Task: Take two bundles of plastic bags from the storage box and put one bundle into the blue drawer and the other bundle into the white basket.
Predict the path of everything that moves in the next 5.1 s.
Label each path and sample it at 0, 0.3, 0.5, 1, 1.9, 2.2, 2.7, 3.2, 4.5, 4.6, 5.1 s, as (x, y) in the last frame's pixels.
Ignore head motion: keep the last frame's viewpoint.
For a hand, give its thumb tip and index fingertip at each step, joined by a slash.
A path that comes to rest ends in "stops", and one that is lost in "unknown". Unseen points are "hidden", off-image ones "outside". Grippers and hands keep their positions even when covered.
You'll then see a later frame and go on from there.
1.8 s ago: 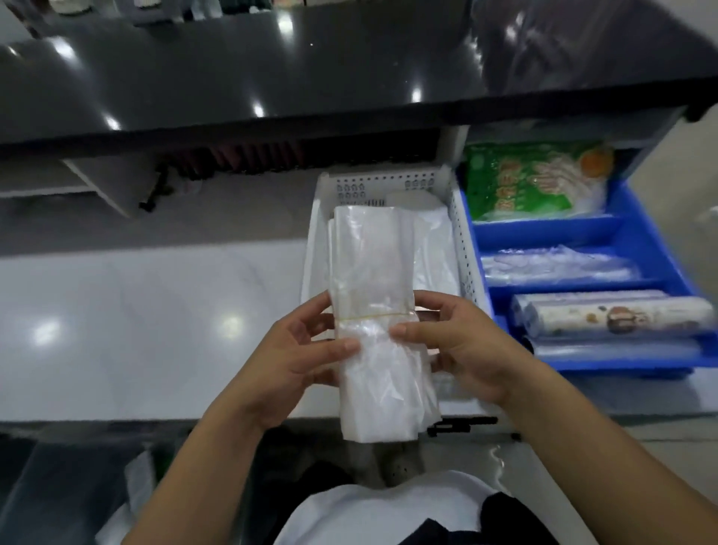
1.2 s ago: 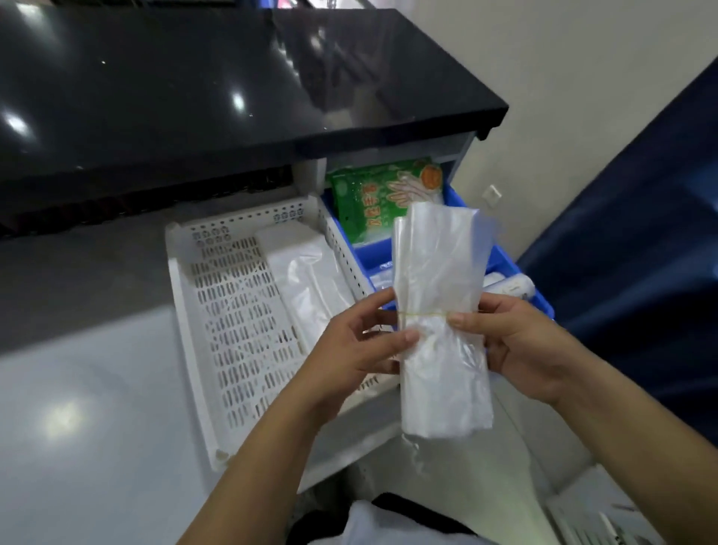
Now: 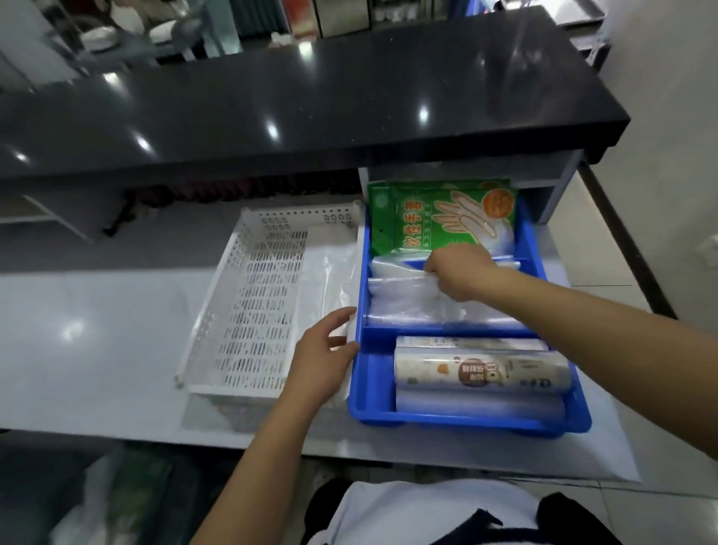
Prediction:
bundle of clear plastic bags: (435, 294) (440, 281) (444, 281) (448, 283) (452, 284) (451, 288) (414, 320) hidden hidden hidden hidden
left hand: (357, 339)/(357, 303) (356, 341)/(367, 318) (357, 341)/(370, 320) (358, 334)/(369, 315) (406, 261)/(419, 248) (410, 272)/(415, 242) (231, 504)/(201, 432) outside outside outside outside
right hand: (445, 274)/(437, 283) (446, 267)/(435, 268) (438, 283)/(421, 270) (439, 289)/(432, 264) (505, 266)/(492, 264) (495, 271)/(487, 252) (249, 501)/(261, 418) outside outside outside outside

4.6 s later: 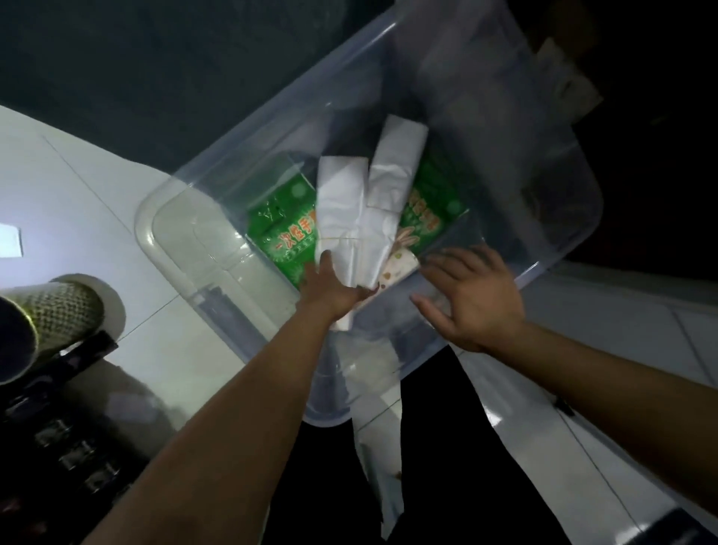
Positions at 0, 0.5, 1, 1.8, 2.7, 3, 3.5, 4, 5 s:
wide bundle of white plastic bags: (340, 234) (339, 232) (334, 226) (398, 244) (468, 308) (472, 302) (524, 243) (385, 115) outside
narrow bundle of white plastic bags: (388, 200) (388, 200) (388, 200) hidden (382, 203) (382, 205) (381, 250) (240, 220) hidden
left hand: (374, 288)/(325, 251) (351, 294)/(331, 252) (328, 272)/(323, 252) (373, 299)/(387, 259) (392, 213)/(361, 196) (394, 219)/(371, 197) (408, 264)/(368, 216) (259, 158)/(351, 22) unknown
right hand: (416, 293)/(429, 271) (417, 291)/(429, 283) (419, 292)/(425, 281) (421, 252)/(408, 231) (490, 309)/(488, 295) (498, 304)/(497, 290) (592, 252)/(584, 238) unknown

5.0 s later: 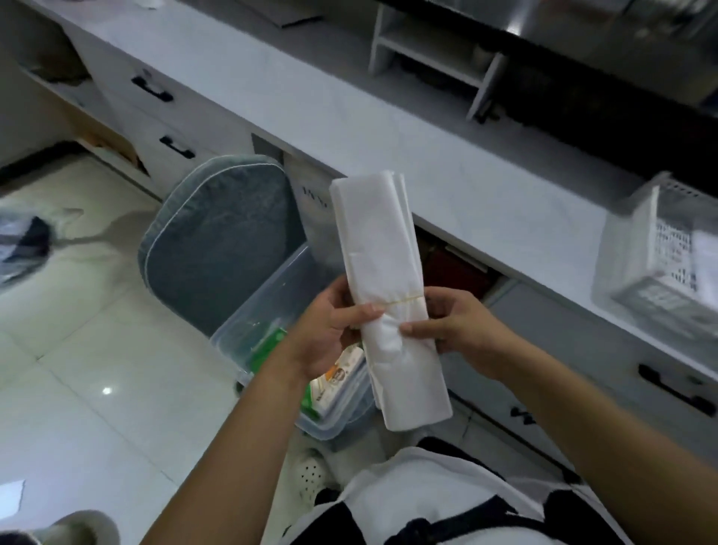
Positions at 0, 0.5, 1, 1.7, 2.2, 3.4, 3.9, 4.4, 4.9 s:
wide bundle of white plastic bags: (390, 301) (533, 333) outside outside (694, 246) (658, 248) stops
left hand: (382, 308)/(379, 276) (546, 325)/(523, 291) outside outside/(687, 204) (665, 247)/(682, 231) (656, 244)/(671, 227) (654, 242)/(673, 226) outside/(714, 218) (609, 427)/(551, 417)
right hand: (399, 332)/(395, 303) (572, 342)/(552, 319) outside outside (703, 241)/(694, 247) (683, 243)/(689, 220) (713, 239)/(713, 226) outside (661, 401)/(609, 359)

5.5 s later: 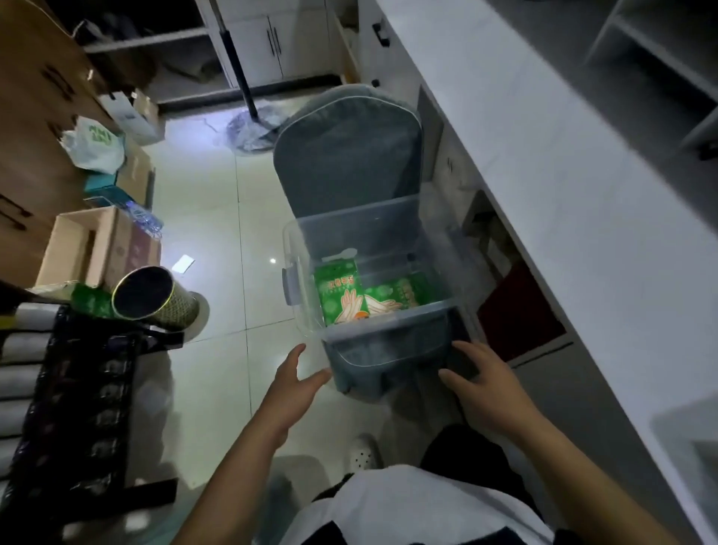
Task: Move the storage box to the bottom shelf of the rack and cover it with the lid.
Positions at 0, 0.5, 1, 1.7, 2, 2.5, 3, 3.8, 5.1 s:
clear plastic storage box: (370, 270) (370, 270) (378, 277) (376, 283) (375, 286) (336, 315) (367, 448) outside hidden
left hand: (330, 364)/(306, 338) (304, 311)/(280, 302) (306, 282)/(279, 280) (301, 281)/(288, 278) (296, 275)/(295, 274) (262, 278)/(267, 278) (310, 341)/(325, 338) outside unknown
right hand: (440, 375)/(453, 343) (423, 279)/(441, 268) (444, 245)/(467, 249) (444, 246)/(461, 243) (444, 237)/(465, 245) (430, 317)/(433, 324) outside outside unknown

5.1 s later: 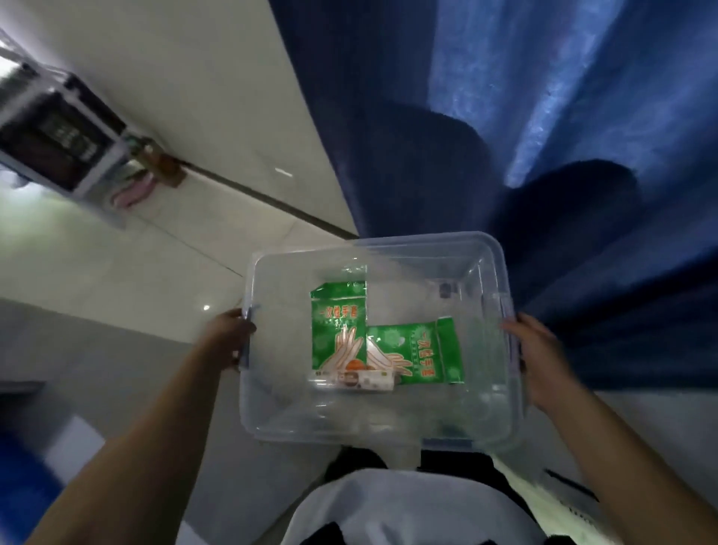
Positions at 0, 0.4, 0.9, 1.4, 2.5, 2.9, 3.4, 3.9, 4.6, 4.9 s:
clear plastic storage box: (379, 340) (272, 247) (122, 163) (22, 144) outside outside outside outside outside outside
left hand: (253, 334)/(262, 314) (162, 331)/(162, 315) (52, 257)/(46, 250) outside outside outside outside outside outside outside
right hand: (498, 320)/(492, 309) (342, 174)/(338, 171) (184, 85)/(187, 87) (63, 80)/(70, 85) outside outside outside outside outside outside

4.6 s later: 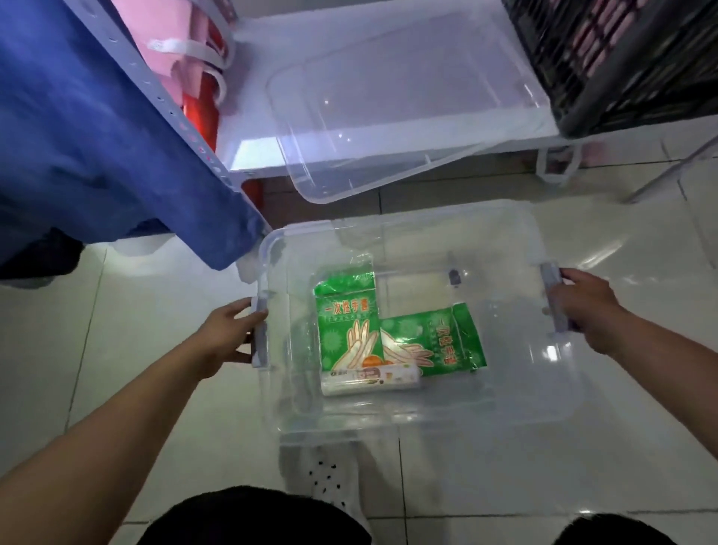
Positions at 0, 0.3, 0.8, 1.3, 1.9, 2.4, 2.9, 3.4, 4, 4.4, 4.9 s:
clear plastic storage box: (409, 324) (400, 333) (402, 343) (402, 343) (402, 343) (402, 343) (402, 343) (402, 343) (402, 343) (405, 350) (409, 350)
clear plastic lid: (404, 103) (404, 103) (400, 122) (416, 110) (394, 231) (389, 295) (387, 304) (382, 304) (390, 300) (394, 308) (393, 282)
left hand: (266, 309)/(264, 303) (263, 308)/(274, 314) (318, 219)/(316, 194) (310, 196)/(310, 180) (192, 143)/(149, 101) (270, 268)/(243, 220) (268, 336)/(252, 298) (276, 331)/(249, 305) (278, 325)/(263, 311) (270, 396)/(274, 385) (265, 382)/(269, 348)
right hand: (544, 283)/(539, 272) (525, 291)/(515, 292) (488, 280)/(498, 248) (539, 235)/(574, 189) (588, 240)/(594, 227) (519, 279)/(533, 274) (522, 312)/(531, 292) (516, 308)/(520, 302) (515, 302)/(531, 299) (536, 361)/(536, 355) (555, 343)/(544, 316)

